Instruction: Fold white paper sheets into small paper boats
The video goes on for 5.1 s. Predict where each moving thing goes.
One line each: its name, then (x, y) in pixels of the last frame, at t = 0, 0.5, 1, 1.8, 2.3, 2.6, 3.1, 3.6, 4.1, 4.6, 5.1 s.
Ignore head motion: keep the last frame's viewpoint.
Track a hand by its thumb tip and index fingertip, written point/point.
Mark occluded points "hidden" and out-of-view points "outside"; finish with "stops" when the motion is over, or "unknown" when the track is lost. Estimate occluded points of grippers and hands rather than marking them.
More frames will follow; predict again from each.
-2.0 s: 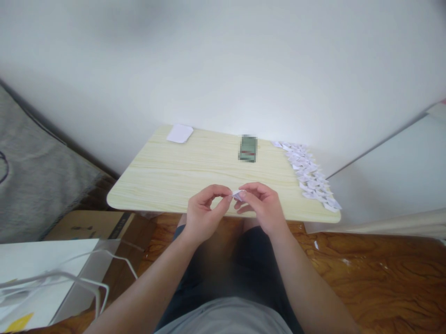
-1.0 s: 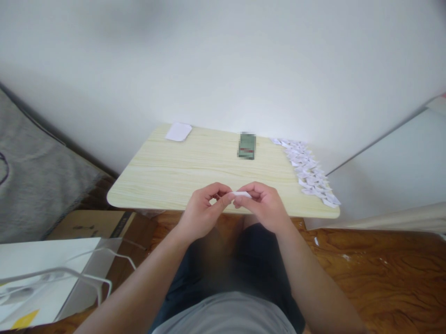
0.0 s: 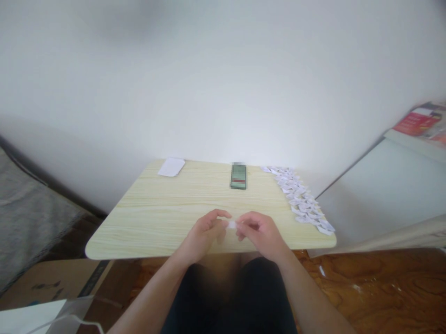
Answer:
small white paper boat: (232, 225) (236, 214) (274, 175) hidden hidden hidden hidden hidden hidden hidden hidden
white paper sheet: (171, 167) (171, 167) (171, 167) (173, 165) (169, 141) (222, 136) (245, 127) (250, 131) stops
left hand: (228, 221)/(230, 220) (232, 208)/(231, 212) (204, 198)/(204, 198) (174, 175)/(169, 173) (162, 144)/(161, 147) (211, 135)/(213, 136) (238, 127)/(234, 114) (237, 127)/(240, 127) (243, 130)/(242, 130) (242, 131)/(241, 130) (241, 128)/(240, 127)
right hand: (238, 227)/(237, 224) (244, 215)/(240, 215) (270, 170)/(274, 171) (244, 196)/(243, 198) (242, 195)/(241, 196) (251, 151)/(260, 130) (251, 138)/(250, 134) (253, 132)/(255, 133) (260, 129)/(264, 121) (258, 127)/(259, 130) (259, 132)/(261, 134)

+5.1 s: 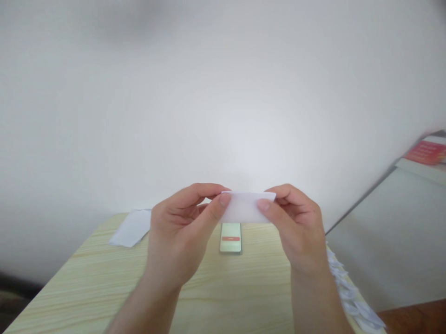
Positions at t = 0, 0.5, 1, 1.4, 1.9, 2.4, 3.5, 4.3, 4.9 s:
white paper sheet: (247, 207) (244, 201) (246, 222) (250, 209) (248, 201) (240, 200) (240, 207) stops
left hand: (229, 197)/(228, 194) (236, 201)/(234, 201) (236, 208)/(228, 222) (244, 205)/(236, 224) (242, 205)/(225, 226) (232, 200)/(229, 196) (222, 199)/(231, 202) (235, 206)/(234, 209) (234, 201)/(233, 202)
right hand: (261, 201)/(264, 204) (256, 200)/(257, 200) (248, 202)/(247, 207) (255, 190)/(254, 197) (257, 186)/(255, 189) (247, 197)/(246, 195) (254, 203)/(243, 203) (249, 200)/(249, 189) (247, 200)/(246, 198)

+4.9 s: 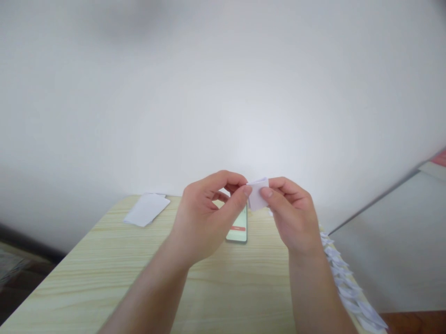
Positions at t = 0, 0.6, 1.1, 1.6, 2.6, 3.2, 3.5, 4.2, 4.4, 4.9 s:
white paper sheet: (257, 195) (256, 201) (254, 201) (253, 203) (247, 185) (259, 206) (260, 196) (255, 199) (256, 199) (261, 198)
left hand: (250, 190)/(248, 190) (247, 191)/(249, 199) (244, 191)/(248, 201) (244, 191)/(247, 202) (232, 179)/(234, 189) (248, 205)/(251, 200) (247, 202)/(248, 198) (244, 197)/(244, 211) (247, 197)/(247, 213) (252, 203)/(250, 214)
right hand: (263, 189)/(262, 187) (262, 192)/(261, 191) (261, 192)/(260, 194) (261, 191)/(260, 197) (261, 190)/(257, 199) (266, 189)/(265, 202) (265, 204)/(264, 179) (254, 207)/(255, 207) (256, 202)/(262, 201) (259, 200)/(270, 202)

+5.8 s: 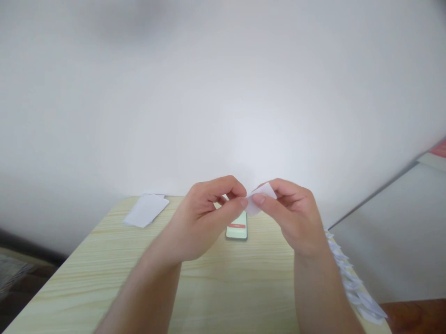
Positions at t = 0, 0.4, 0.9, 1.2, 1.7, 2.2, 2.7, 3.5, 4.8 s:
white paper sheet: (259, 198) (259, 209) (254, 195) (251, 192) (246, 193) (254, 193) (251, 202) (251, 207) (252, 203)
left hand: (245, 199)/(244, 212) (250, 204)/(250, 219) (242, 191)/(238, 204) (240, 191)/(235, 201) (232, 191)/(229, 203) (239, 188)/(243, 183) (242, 195)/(242, 194) (235, 198)/(240, 201) (245, 198)/(244, 207)
right hand: (255, 198)/(254, 194) (256, 202)/(256, 211) (250, 198)/(249, 206) (254, 196)/(253, 206) (252, 198)/(248, 188) (253, 195)/(250, 194) (255, 195)/(255, 192) (259, 206)/(255, 208) (252, 197)/(252, 200)

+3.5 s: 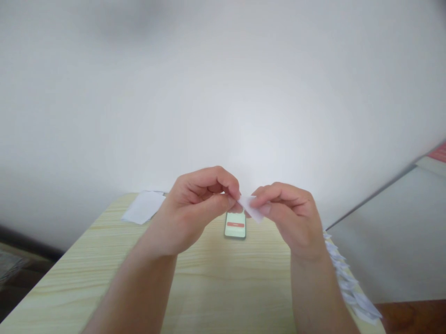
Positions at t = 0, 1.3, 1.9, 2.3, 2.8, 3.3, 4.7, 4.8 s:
white paper sheet: (251, 206) (251, 202) (251, 199) (250, 190) (250, 193) (251, 201) stops
left hand: (235, 197)/(240, 200) (245, 198)/(244, 206) (241, 196)/(235, 207) (240, 190)/(234, 198) (243, 185)/(243, 190) (246, 191)/(246, 196) (251, 209)/(254, 185) (249, 213)/(253, 198)
right hand: (258, 205)/(255, 208) (252, 197)/(252, 199) (256, 191)/(250, 186) (254, 190)/(254, 187) (251, 196)/(253, 196) (252, 205)/(255, 202) (255, 197)/(258, 190) (256, 198)/(259, 180)

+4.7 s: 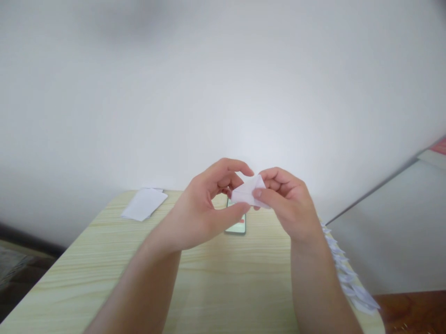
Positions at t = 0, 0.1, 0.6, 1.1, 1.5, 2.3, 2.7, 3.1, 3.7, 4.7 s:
white paper sheet: (249, 192) (250, 194) (250, 191) (248, 189) (249, 190) (248, 187) (247, 195) (247, 190) (250, 186) (244, 183)
left hand: (249, 203)/(252, 179) (247, 207)/(251, 192) (248, 189)/(242, 194) (246, 189)/(239, 188) (240, 200)/(246, 187) (243, 186)/(241, 181) (235, 187)/(242, 188) (241, 193)/(241, 189) (246, 185)/(244, 184) (240, 177)/(235, 180)
right hand: (254, 191)/(257, 184) (254, 192)/(257, 174) (249, 202)/(252, 187) (254, 189)/(259, 178) (264, 184)/(257, 183) (255, 187)/(255, 180) (259, 188)/(255, 188) (259, 192)/(253, 189) (251, 186)/(250, 184) (258, 182)/(252, 184)

